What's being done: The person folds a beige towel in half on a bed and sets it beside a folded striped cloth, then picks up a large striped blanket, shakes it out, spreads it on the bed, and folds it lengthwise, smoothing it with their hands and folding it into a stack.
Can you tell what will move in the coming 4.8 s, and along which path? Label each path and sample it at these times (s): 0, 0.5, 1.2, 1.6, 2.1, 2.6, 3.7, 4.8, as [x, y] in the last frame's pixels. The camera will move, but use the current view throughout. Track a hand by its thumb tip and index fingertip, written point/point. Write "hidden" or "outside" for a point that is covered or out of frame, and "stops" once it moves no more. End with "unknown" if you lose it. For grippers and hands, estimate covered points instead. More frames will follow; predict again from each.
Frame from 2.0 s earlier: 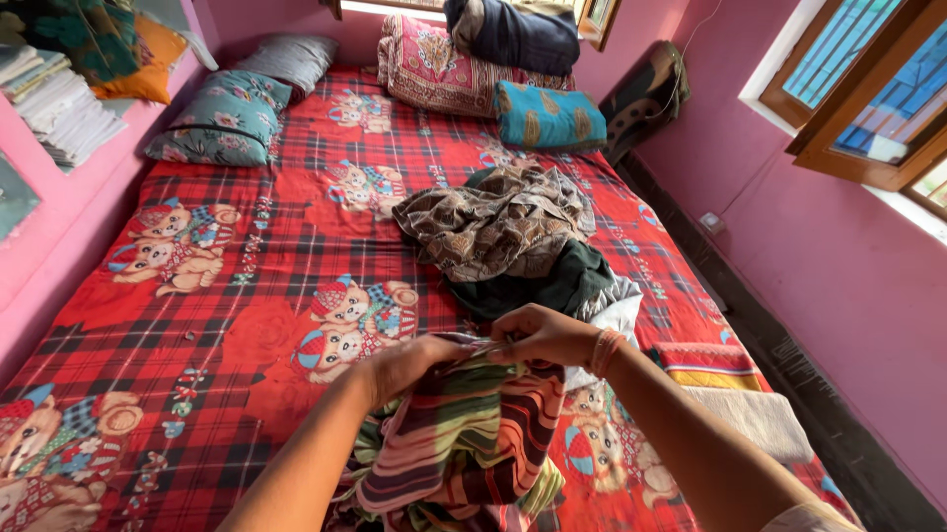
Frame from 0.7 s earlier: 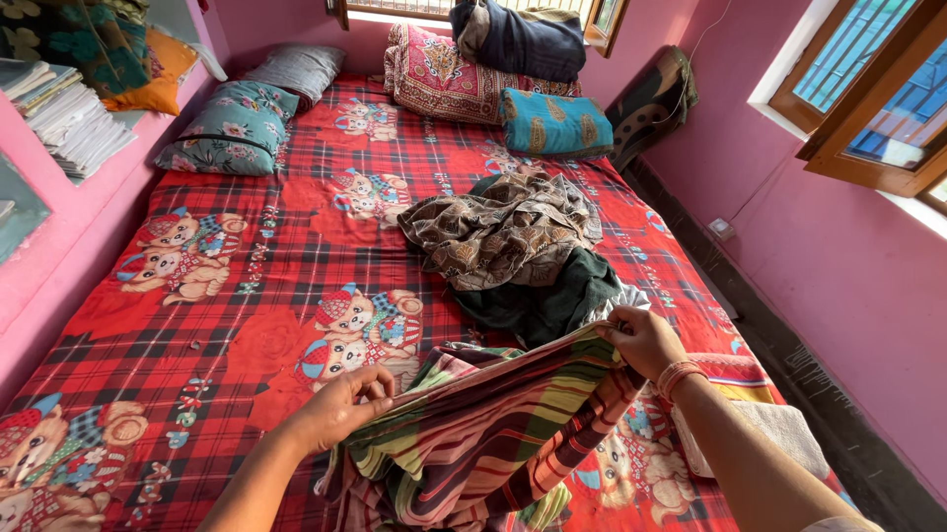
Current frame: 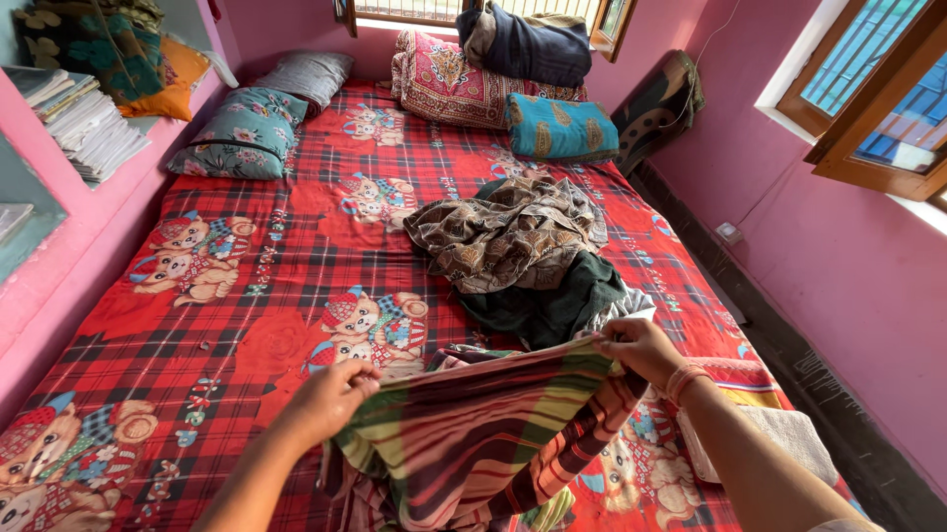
large striped blanket: [473, 436] [478, 447] [481, 444] [505, 416] [511, 395] [406, 356] [437, 367] [430, 365]
left hand: [377, 386]/[375, 382] [453, 384]/[448, 387] [466, 383]/[463, 399] [351, 418]/[349, 406] [357, 386]/[351, 393] [178, 245]/[152, 258] [427, 292]/[398, 261] [449, 375]/[456, 344]
right hand: [598, 346]/[602, 348] [512, 395]/[502, 358] [541, 354]/[542, 353] [600, 285]/[604, 286] [621, 281]/[626, 284] [485, 295]/[493, 294] [535, 261]/[534, 258] [468, 192]/[447, 186]

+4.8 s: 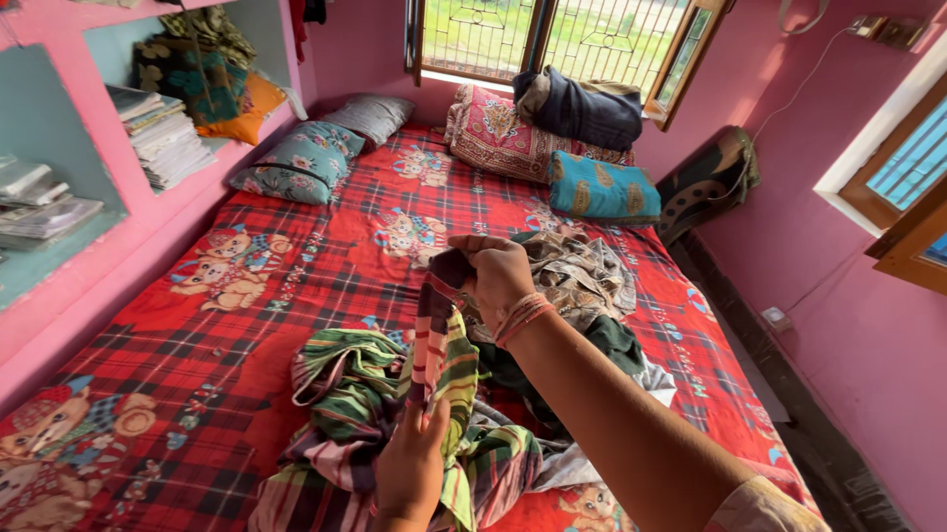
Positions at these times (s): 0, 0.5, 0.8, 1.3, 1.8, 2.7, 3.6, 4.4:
large striped blanket: [407, 421] [421, 419] [432, 398] [452, 380] [336, 291] [370, 421] [317, 491] [330, 456]
left hand: [430, 434]/[441, 403] [484, 432]/[467, 414] [492, 415]/[473, 419] [458, 415]/[453, 417] [133, 94]/[137, 110] [226, 384]/[237, 374] [310, 414]/[315, 377] [360, 500]/[348, 506]
right hand: [472, 251]/[452, 243] [538, 248]/[519, 239] [571, 238]/[553, 229] [649, 234]/[636, 217] [562, 218]/[568, 187] [602, 300]/[581, 303] [321, 382]/[340, 373] [307, 295]/[316, 291]

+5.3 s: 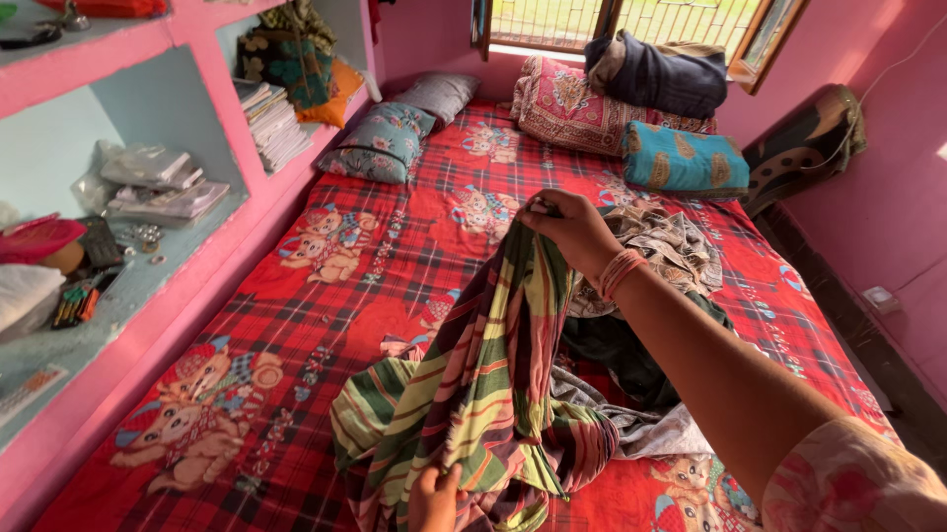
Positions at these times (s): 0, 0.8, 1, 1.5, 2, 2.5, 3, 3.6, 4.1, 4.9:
large striped blanket: [473, 399] [520, 179] [541, 213] [537, 305] [554, 382] [491, 374] [477, 395] [498, 403] [518, 379] [512, 444]
left hand: [455, 463]/[454, 474] outside outside [431, 164]/[428, 161] [442, 274]/[439, 284] [549, 353]/[551, 360] [567, 401]/[569, 401] [508, 455]/[498, 422] [388, 329]/[391, 312] [475, 382]/[482, 382]
right hand: [526, 218]/[526, 219] [833, 73]/[841, 81] [883, 92]/[886, 101] [752, 219]/[750, 225] [708, 347]/[702, 350] [603, 361]/[591, 328] [571, 405]/[573, 400] [620, 340]/[623, 336] [663, 299]/[669, 292] [719, 505]/[727, 500]

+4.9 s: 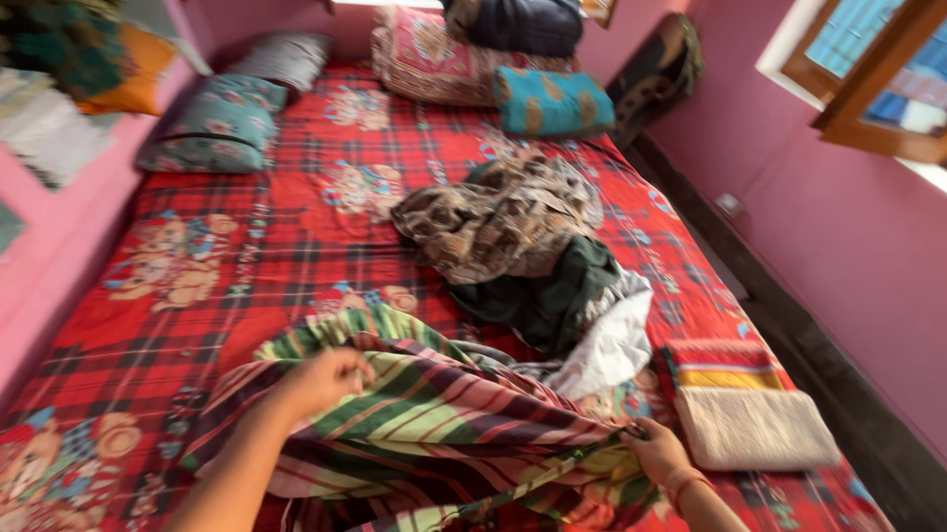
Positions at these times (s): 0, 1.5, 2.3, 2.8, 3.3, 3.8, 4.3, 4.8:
large striped blanket: [422, 429] [424, 419] [412, 399] [414, 393] [416, 386] [448, 392] [461, 389] [395, 379]
left hand: [360, 384]/[368, 381] [347, 329]/[352, 322] [495, 414]/[497, 407] [488, 395]/[488, 380] [493, 389]/[498, 374] [487, 343]/[486, 341] [451, 311]/[455, 319] [511, 356]/[501, 359]
right hand: [618, 431]/[624, 424] [616, 438]/[624, 432] [628, 441]/[634, 436] [635, 441]/[641, 438] [637, 443]/[643, 440] [641, 431]/[649, 425] [625, 412]/[630, 420] [536, 385]/[525, 337]

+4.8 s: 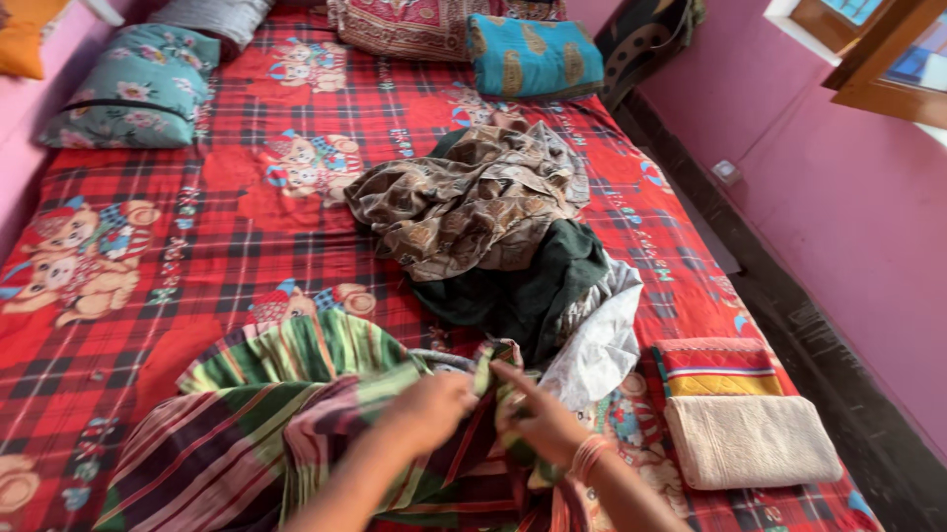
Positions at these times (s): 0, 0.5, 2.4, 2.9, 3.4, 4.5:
large striped blanket: [333, 436] [319, 461] [359, 423] [369, 400] [386, 314] [328, 432]
left hand: [475, 399]/[464, 400] [372, 531]/[379, 498] [450, 356]/[454, 355] [454, 368]/[454, 367] [170, 175]/[168, 170] [413, 474]/[399, 459]
right hand: [507, 427]/[494, 367] [487, 447]/[489, 430] unknown

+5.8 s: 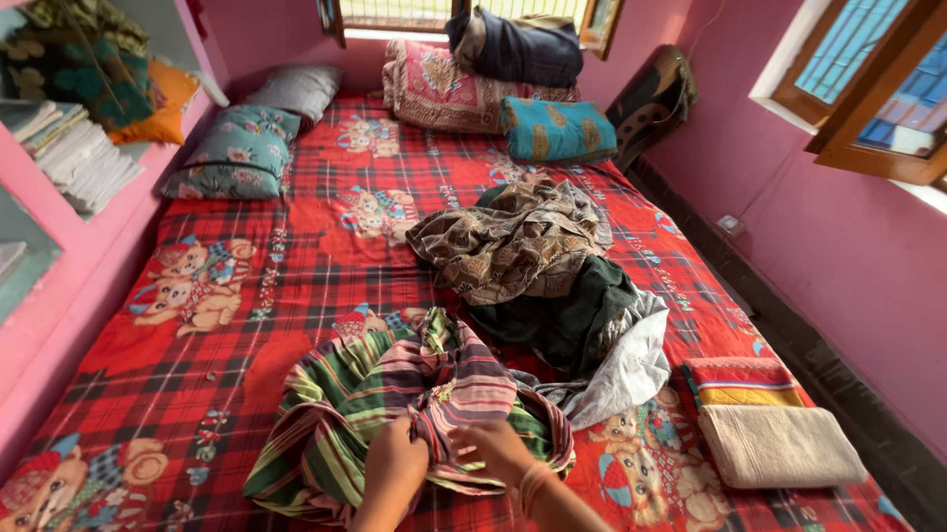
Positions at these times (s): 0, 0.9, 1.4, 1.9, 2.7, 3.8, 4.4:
large striped blanket: [407, 411] [399, 381] [398, 402] [403, 403] [415, 361] [436, 144] [443, 148]
left hand: [416, 442]/[414, 435] [410, 343]/[406, 334] [426, 382]/[418, 376] [432, 381]/[425, 377] [405, 339]/[395, 333] outside outside
right hand: [463, 426]/[451, 435] [476, 337]/[471, 341] [458, 328]/[457, 329] [453, 322]/[436, 303] [516, 271]/[508, 266] [864, 35]/[883, 22] outside

